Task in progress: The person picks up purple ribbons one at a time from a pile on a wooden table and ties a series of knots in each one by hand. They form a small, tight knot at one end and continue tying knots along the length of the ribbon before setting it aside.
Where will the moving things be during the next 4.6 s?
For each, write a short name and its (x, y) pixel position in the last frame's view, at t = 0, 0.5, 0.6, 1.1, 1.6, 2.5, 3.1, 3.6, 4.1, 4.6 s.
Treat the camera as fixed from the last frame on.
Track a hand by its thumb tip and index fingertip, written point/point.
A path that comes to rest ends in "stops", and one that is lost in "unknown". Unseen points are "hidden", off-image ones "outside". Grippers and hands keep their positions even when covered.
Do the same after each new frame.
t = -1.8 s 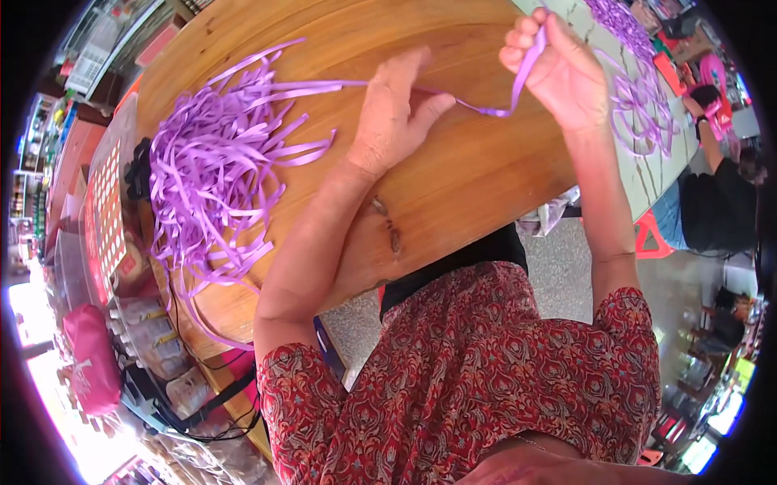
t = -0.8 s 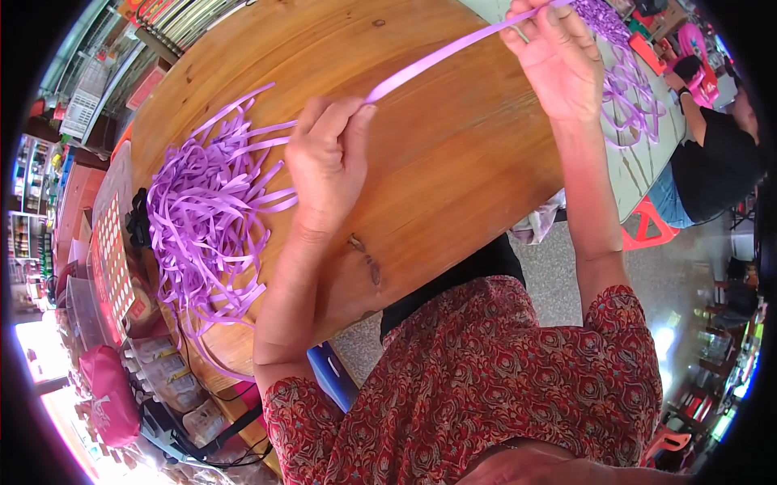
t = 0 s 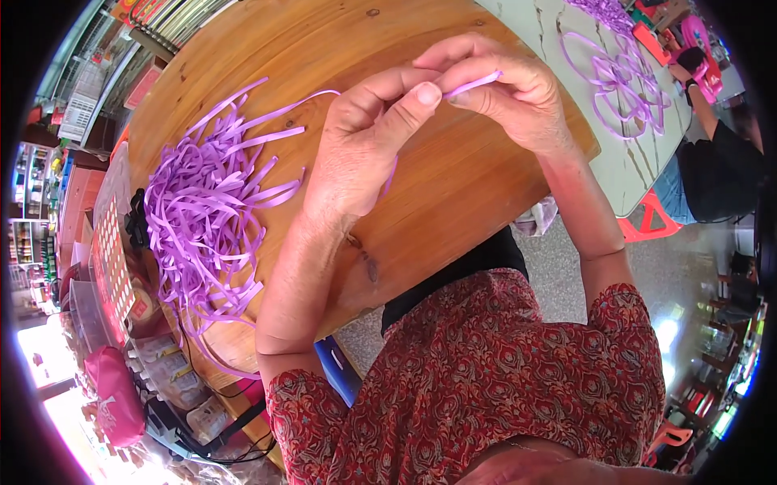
purple ribbon: (459, 90) (448, 94) (445, 98) (438, 123) (479, 108) (434, 93) (418, 124) (437, 100) (435, 95) (441, 96)
left hand: (427, 87)/(440, 83) (427, 98)/(427, 92) (427, 99)/(427, 93) (458, 124)/(457, 121) (455, 113)/(456, 100) (439, 105)/(437, 96) (451, 112)/(446, 110) (446, 107)/(442, 106) (441, 104)/(436, 100) (444, 110)/(439, 100)
right hand: (456, 97)/(442, 89) (476, 105)/(460, 71) (472, 113)/(455, 83) (497, 132)/(489, 120) (512, 135)/(491, 126) (456, 111)/(449, 85) (479, 118)/(465, 103) (467, 109)/(464, 87) (460, 101)/(456, 91) (460, 97)/(455, 93)

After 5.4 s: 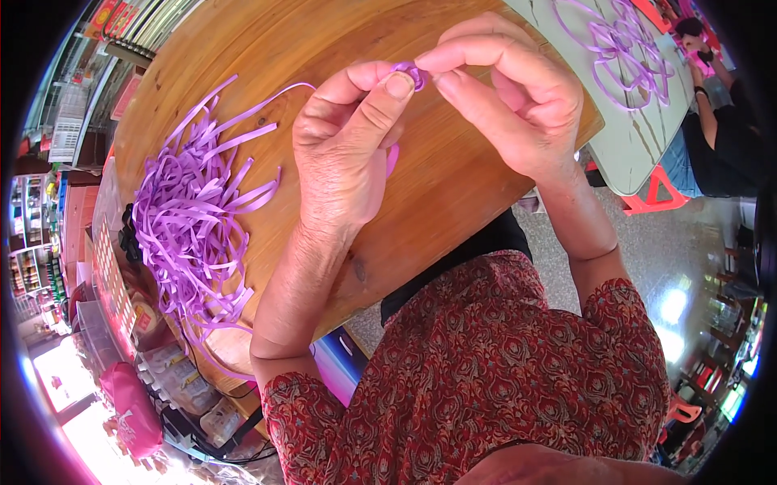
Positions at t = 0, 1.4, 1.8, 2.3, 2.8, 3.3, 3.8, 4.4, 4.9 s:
purple ribbon: (408, 73) (420, 79) (385, 169) (437, 91) (434, 95) (441, 89) (346, 115) (424, 65) (446, 76)
left hand: (393, 85)/(395, 69) (410, 97)/(403, 77) (414, 89)/(418, 81) (415, 97)/(414, 92) (418, 98)/(417, 94) (419, 100)/(418, 95) (154, 32)/outside (84, 182)/(87, 163) (421, 94)/(407, 57)
right hand: (448, 75)/(442, 63) (461, 82)/(450, 38) (454, 92)/(440, 66) (475, 98)/(463, 53) (463, 98)/(462, 84) (462, 111)/(451, 74) (374, 190)/(345, 164) (506, 57)/(480, 47) (472, 60)/(439, 51)

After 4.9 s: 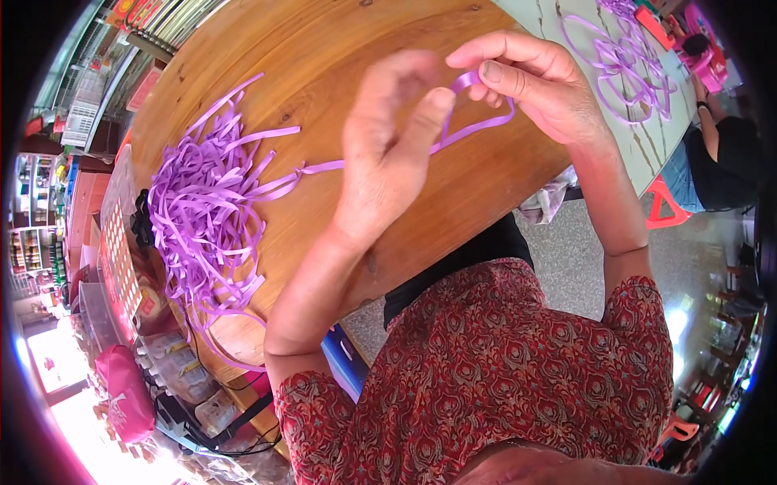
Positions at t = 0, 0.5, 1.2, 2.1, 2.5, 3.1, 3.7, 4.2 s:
purple ribbon: (461, 82) (411, 97) (373, 135) (491, 107) (477, 111) (489, 100) (358, 142) (358, 146)
left hand: (440, 97)/(429, 65) (317, 127)/(319, 124) (488, 106)/(486, 101) (474, 106)/(469, 102) (460, 108)/(457, 101) (468, 100)/(462, 87) (478, 107)/(474, 98) (486, 109)/(487, 104)
right hand: (484, 70)/(456, 61) (532, 75)/(515, 66) (518, 98)/(498, 76) (513, 123)/(509, 93) (506, 128)/(503, 110) (514, 123)/(493, 111) (493, 108)/(480, 90) (496, 119)/(489, 94)

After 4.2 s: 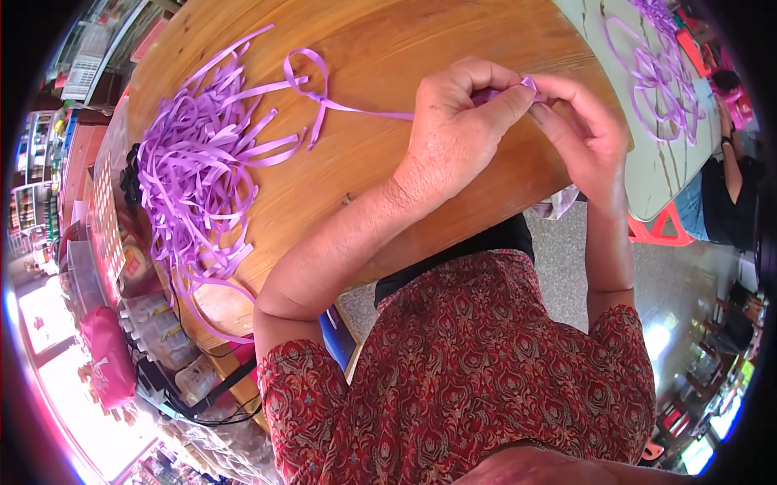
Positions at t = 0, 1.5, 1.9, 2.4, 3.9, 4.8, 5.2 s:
purple ribbon: (370, 113) (382, 100) (390, 100) (394, 100) (391, 104) (388, 102) (449, 116)
left hand: (524, 94)/(525, 88) (523, 90)/(521, 79) (515, 84)/(517, 70) (512, 84)/(518, 76) (509, 77)/(512, 85) (506, 78)/(507, 88) (459, 26)/(456, 7)
right hand: (533, 107)/(530, 78) (547, 83)/(536, 85) (542, 82)/(539, 69) (540, 96)/(540, 80) (544, 96)/(543, 53) (545, 114)/(547, 75) (577, 64)/(572, 42)

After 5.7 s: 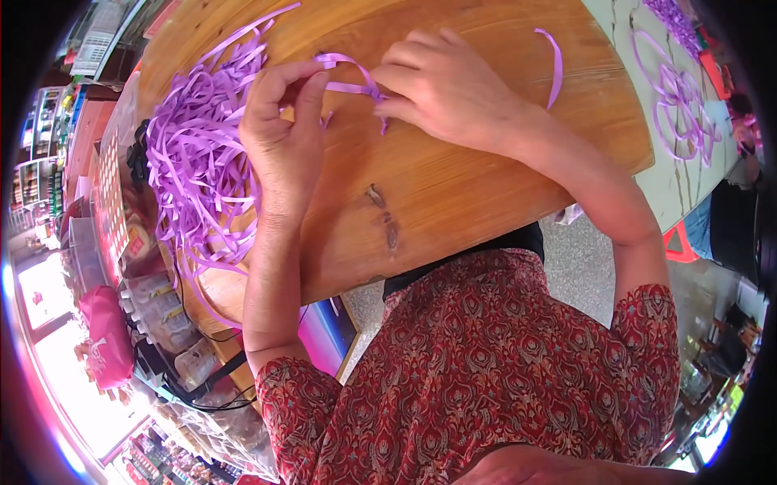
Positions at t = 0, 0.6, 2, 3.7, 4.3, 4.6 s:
purple ribbon: (368, 87) (389, 78) (455, 62) (486, 166) (494, 165) (506, 162)
left hand: (319, 78)/(317, 69) (382, 90)/(384, 64) (178, 157)/(180, 151) (429, 116)/(435, 86) (464, 94)/(469, 75) (500, 125)/(492, 84)
right hand: (394, 102)/(388, 78) (408, 89)/(405, 70) (675, 104)/(673, 93) (546, 113)/(535, 62) (534, 121)/(529, 58) (524, 121)/(523, 61)

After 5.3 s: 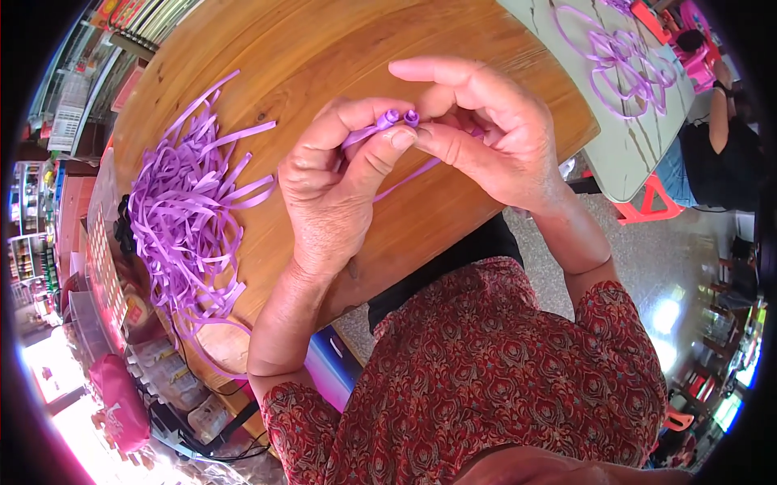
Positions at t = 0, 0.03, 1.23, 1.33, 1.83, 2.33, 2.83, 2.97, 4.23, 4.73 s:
purple ribbon: (413, 175) (413, 173) (437, 201) (428, 184) (411, 166) (400, 173) (379, 175) (378, 175) (363, 164) (361, 162)
left hand: (404, 132)/(398, 110) (404, 132)/(397, 108) (317, 114)/(320, 99) (295, 108)/(301, 96) (241, 83)/(266, 112) (286, 80)/(297, 89) (296, 87)/(295, 73) (296, 85)/(295, 70) (304, 85)/(298, 71) (307, 84)/(305, 74)
right hand: (421, 135)/(402, 71) (421, 134)/(401, 70) (349, 109)/(352, 95) (334, 98)/(336, 84) (291, 93)/(288, 78) (320, 70)/(315, 59) (322, 71)/(304, 61) (323, 68)/(300, 54) (333, 70)/(313, 50) (329, 75)/(314, 55)

